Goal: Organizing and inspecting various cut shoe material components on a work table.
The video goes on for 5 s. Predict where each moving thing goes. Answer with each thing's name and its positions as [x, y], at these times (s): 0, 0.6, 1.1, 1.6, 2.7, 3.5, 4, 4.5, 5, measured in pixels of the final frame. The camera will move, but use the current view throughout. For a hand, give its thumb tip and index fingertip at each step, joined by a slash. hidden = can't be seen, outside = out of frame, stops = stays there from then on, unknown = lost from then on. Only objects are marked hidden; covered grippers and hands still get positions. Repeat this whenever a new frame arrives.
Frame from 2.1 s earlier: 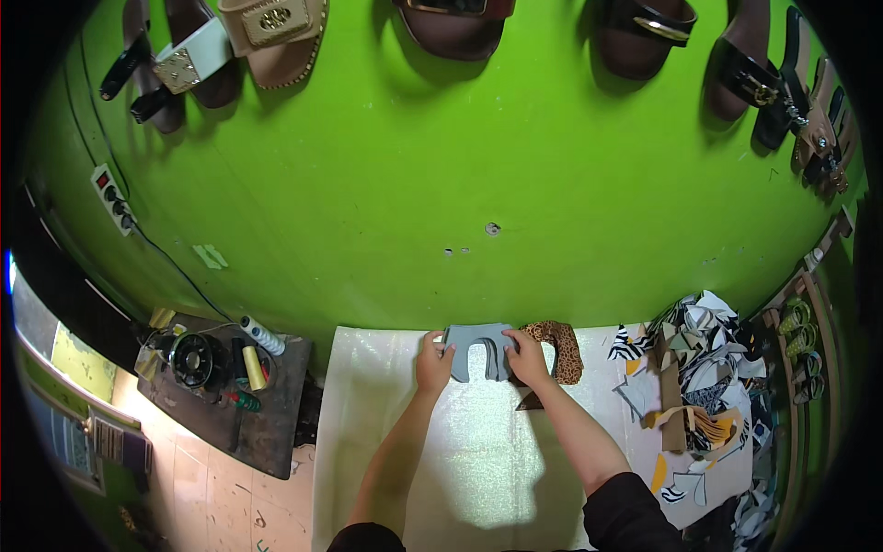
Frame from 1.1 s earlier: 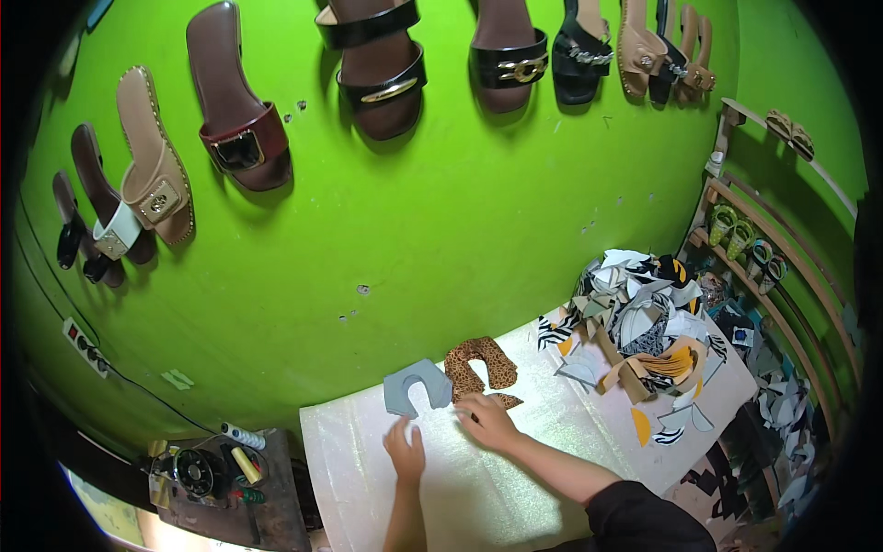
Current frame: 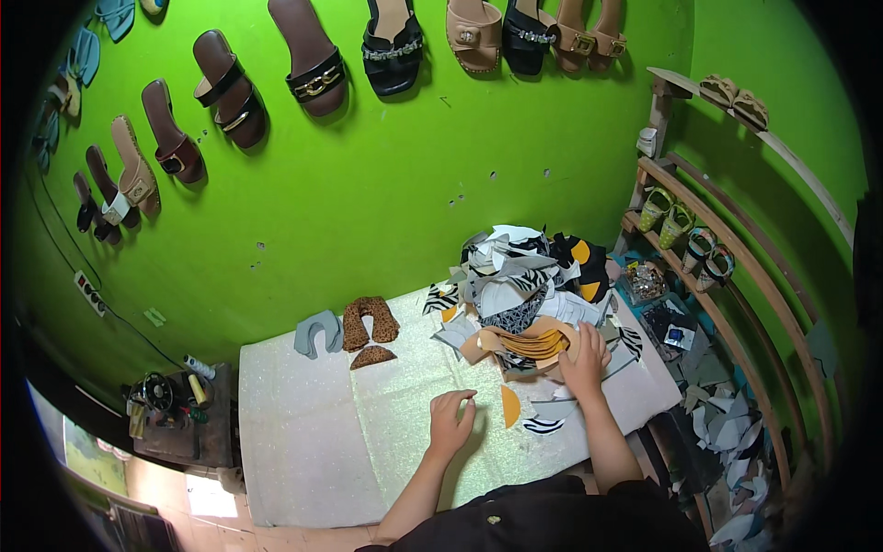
yellow U-shaped shoe piece: [546, 331] [509, 361] [495, 426] [458, 424] [468, 422] stops
yellow U-shaped shoe piece: hidden hidden hidden hidden [528, 344] [490, 341] [477, 325] [426, 434] [415, 435]
left hand: [471, 404]/[474, 397] [515, 391]/[514, 381] [486, 444]/[487, 443] [441, 434]/[438, 425] [470, 430]/[466, 414] [464, 414]/[464, 402] [441, 419]/[434, 401] [413, 417]/[428, 410] [413, 439]/[416, 433]
right hand: [564, 351]/[574, 333] [527, 401]/[530, 395] [498, 435]/[497, 417] [474, 439]/[476, 427] [551, 320]/[543, 313] [504, 329]/[505, 321] [494, 322]/[490, 318] [444, 435]/[446, 407] [454, 431]/[454, 428]

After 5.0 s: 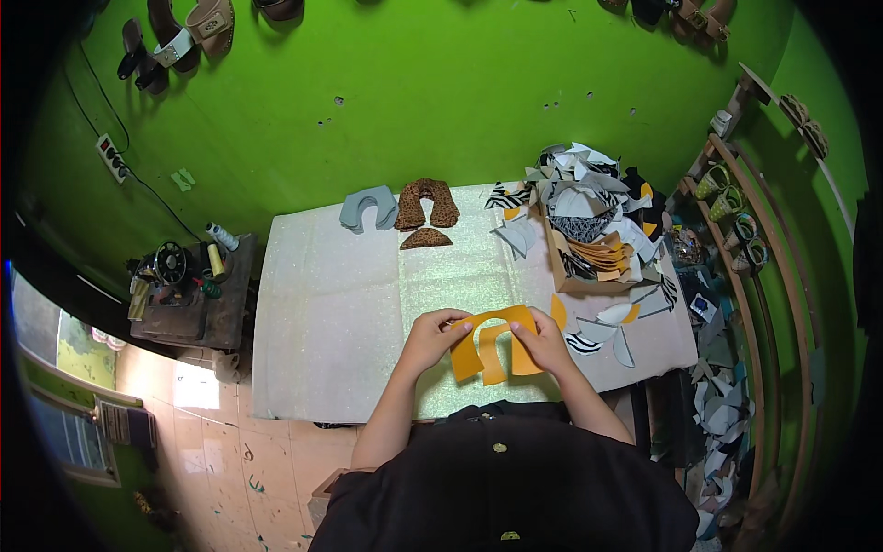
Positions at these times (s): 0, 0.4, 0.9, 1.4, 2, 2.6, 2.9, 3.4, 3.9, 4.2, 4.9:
yellow U-shaped shoe piece: [493, 315] [501, 306] [508, 301] [510, 318] [507, 325] [510, 325] [514, 325] [521, 323] stops
yellow U-shaped shoe piece: hidden hidden hidden hidden hidden hidden hidden [610, 241] [649, 229] [590, 282] [537, 286]
left hand: [470, 326]/[471, 321] [472, 327]/[472, 326] [476, 315]/[474, 315] [484, 330]/[478, 334] [483, 341]/[474, 341] [498, 350]/[491, 328] [495, 351]/[491, 332] [497, 320]/[495, 304] [485, 290]/[478, 273] [530, 315]/[517, 276] [494, 325]/[494, 325]
right hand: [511, 326]/[509, 323] [520, 318]/[517, 317] [532, 307]/[534, 312] [530, 321]/[538, 330] [528, 332]/[537, 333] [523, 346]/[534, 325] [523, 345]/[533, 325] [606, 248]/[606, 241] [628, 236]/[623, 235] [551, 310]/[548, 291] [546, 310]/[548, 293]

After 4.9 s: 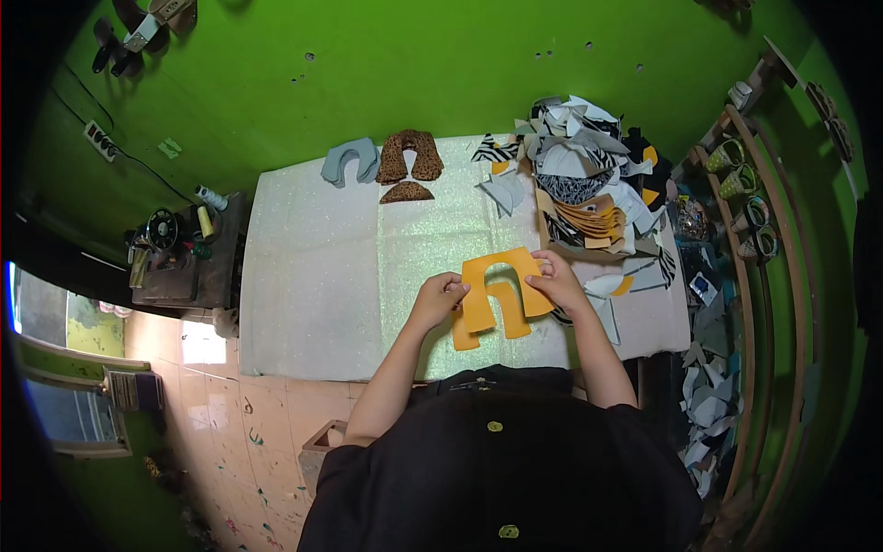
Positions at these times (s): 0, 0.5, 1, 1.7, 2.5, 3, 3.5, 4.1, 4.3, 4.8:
yellow U-shaped shoe piece: [498, 258] [488, 283] [484, 290] [482, 293] [482, 293] [482, 293] [482, 293] hidden hidden hidden
yellow U-shaped shoe piece: hidden hidden hidden [600, 210] [556, 178] [468, 265] [483, 275] [485, 292] stops
left hand: [469, 289]/[470, 288] [461, 301]/[454, 305] [455, 312]/[446, 320] [469, 316]/[468, 297] [445, 256]/[432, 231] [465, 270]/[458, 273] [454, 278]/[455, 283] [463, 300]/[448, 308] [465, 302]/[453, 300] [459, 298]/[458, 282]
right hand: [526, 277]/[531, 257] [510, 305]/[515, 294] [508, 311]/[512, 305] [569, 220]/[569, 213] [571, 192]/[555, 182] [496, 283]/[482, 269] [508, 288]/[508, 292] [508, 303]/[516, 311] [509, 301]/[517, 291] [596, 225]/[598, 211]

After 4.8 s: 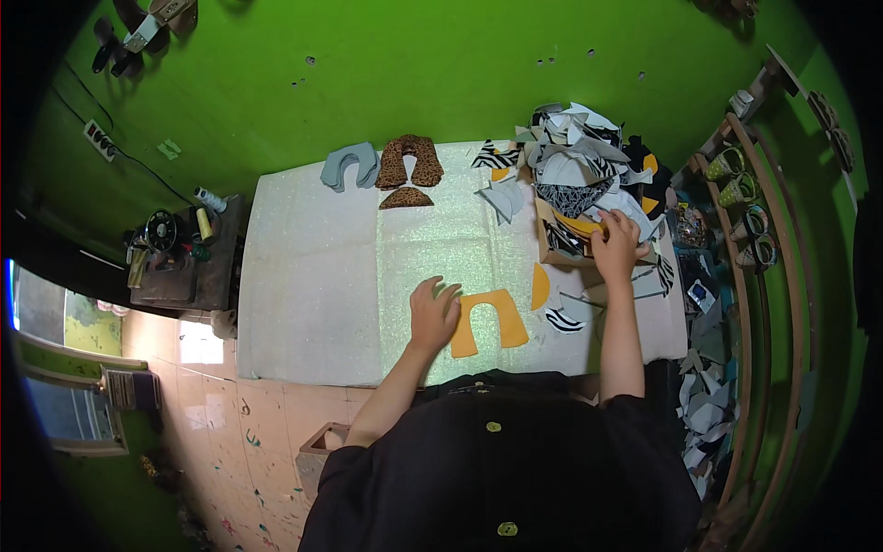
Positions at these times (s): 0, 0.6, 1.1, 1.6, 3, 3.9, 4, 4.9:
yellow U-shaped shoe piece: [585, 224] [605, 197] [494, 267] [481, 284] [485, 296] stops
yellow U-shaped shoe piece: hidden hidden hidden hidden hidden [578, 218] [578, 217] [559, 258]
left hand: [458, 304]/[458, 288] [436, 280]/[435, 269] [445, 271]/[427, 245] [455, 302]/[453, 306] [476, 314]/[462, 287] [468, 295]/[459, 276] [465, 289]/[458, 273] [451, 264]/[438, 236]
right hand: [595, 233]/[598, 219] [615, 205]/[615, 204] [514, 278]/[508, 263] [500, 295]/[508, 274] [502, 320]/[513, 300] [587, 240]/[586, 229] [597, 236]/[595, 225] [556, 259]/[564, 259]

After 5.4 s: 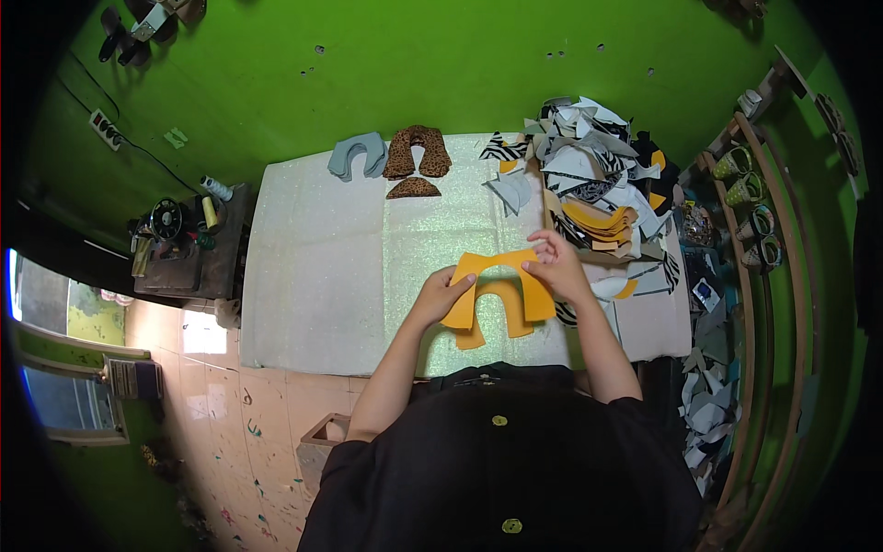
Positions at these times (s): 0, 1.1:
yellow U-shaped shoe piece: [497, 259] [488, 288]
left hand: [474, 277]/[475, 282] [466, 310]/[448, 313]
right hand: [523, 269]/[527, 242] [503, 299]/[518, 278]

